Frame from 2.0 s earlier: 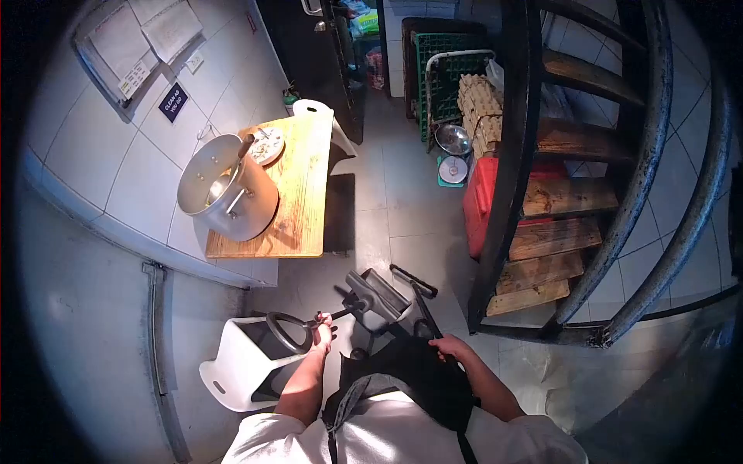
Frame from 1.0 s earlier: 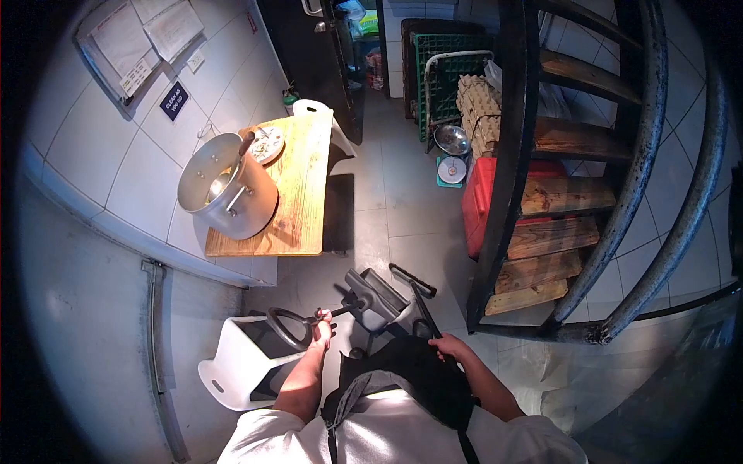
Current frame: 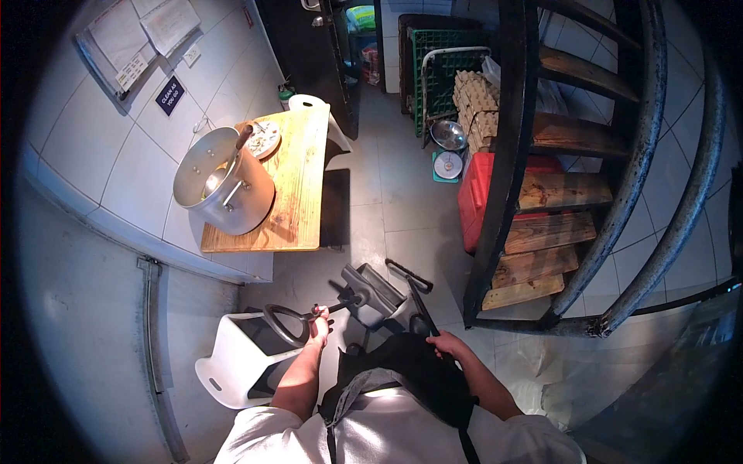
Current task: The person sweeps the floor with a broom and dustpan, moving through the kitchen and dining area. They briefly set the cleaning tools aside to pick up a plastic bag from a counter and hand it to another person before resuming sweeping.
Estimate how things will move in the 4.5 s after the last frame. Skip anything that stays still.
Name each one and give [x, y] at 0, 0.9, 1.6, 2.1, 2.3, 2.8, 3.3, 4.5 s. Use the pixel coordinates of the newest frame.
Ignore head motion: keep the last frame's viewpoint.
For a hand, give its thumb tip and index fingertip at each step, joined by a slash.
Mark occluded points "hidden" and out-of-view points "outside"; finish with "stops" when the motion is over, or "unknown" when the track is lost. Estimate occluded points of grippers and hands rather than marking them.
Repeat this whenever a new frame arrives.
black broom: [416, 292] [409, 293] [410, 295] [407, 297] [405, 298] [403, 300] [405, 298] [363, 311]
gray long-handled dustpan: [368, 296] [361, 297] [363, 298] [359, 301] [358, 302] [357, 303] [360, 302] [317, 324]
left hand: [326, 306]/[325, 308] [322, 310]/[320, 312] [323, 311]/[321, 313] [321, 313]/[320, 314] [321, 313]/[318, 314] [321, 315]/[319, 315] [320, 313]/[318, 313] [280, 349]/[282, 349]
right hand: [427, 340]/[431, 342] [422, 343]/[426, 344] [422, 347]/[425, 348] [419, 349]/[423, 350] [418, 350]/[422, 351] [415, 353]/[419, 354] [418, 352]/[421, 352] [376, 352]/[380, 354]

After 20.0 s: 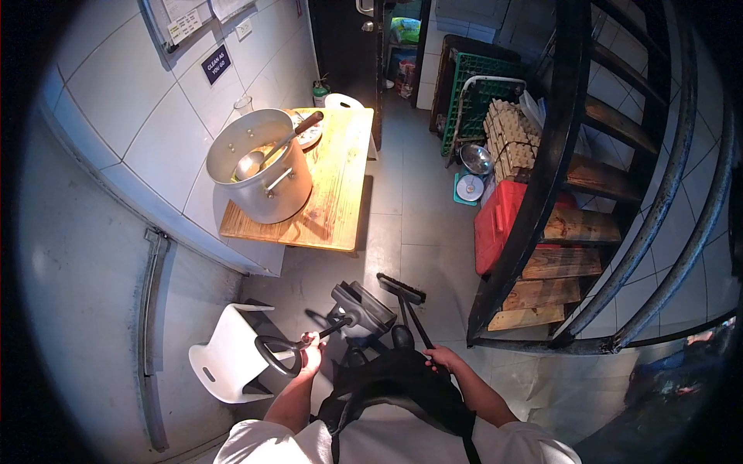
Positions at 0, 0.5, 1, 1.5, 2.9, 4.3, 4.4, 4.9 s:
black broom: [409, 306] [409, 306] [409, 307] [408, 306] [385, 289] [362, 325] [364, 316] [423, 256]
gray long-handled dustpan: [356, 316] [357, 315] [355, 315] [356, 314] [353, 301] [326, 332] stops
left hand: [317, 334]/[315, 336] [317, 335]/[314, 336] [314, 331]/[314, 333] [316, 334]/[315, 336] [309, 333]/[308, 336] [294, 372]/[295, 373] stops
right hand: [424, 351]/[425, 354] [425, 351]/[425, 353] [422, 352]/[424, 353] [424, 355]/[424, 356] [420, 347]/[415, 346] [410, 367]/[408, 363] [413, 366]/[410, 361] [442, 301]/[442, 301]

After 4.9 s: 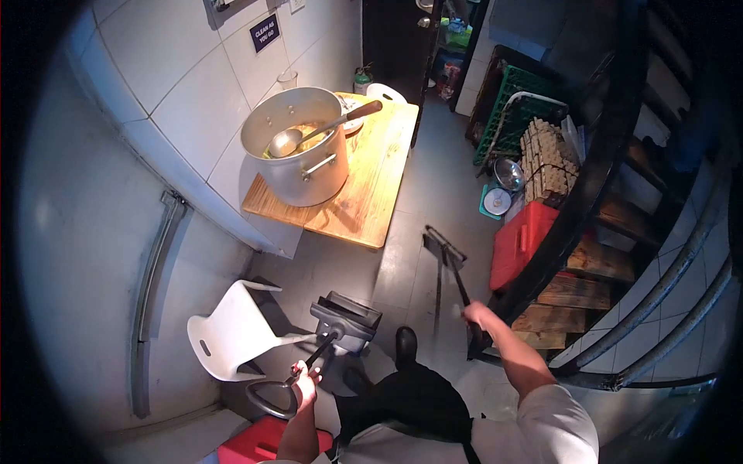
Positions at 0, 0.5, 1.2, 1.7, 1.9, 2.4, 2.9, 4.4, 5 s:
black broom: [452, 266] [368, 326] [399, 326] [400, 327] stops
gray long-handled dustpan: [342, 325] [335, 327] [335, 332] [341, 336] stops
right hand: [463, 314]/[462, 314] [414, 380]/[415, 379] [412, 379]/[417, 378] [409, 377]/[412, 380] [411, 377]/[414, 381] [411, 374]/[414, 380] stops

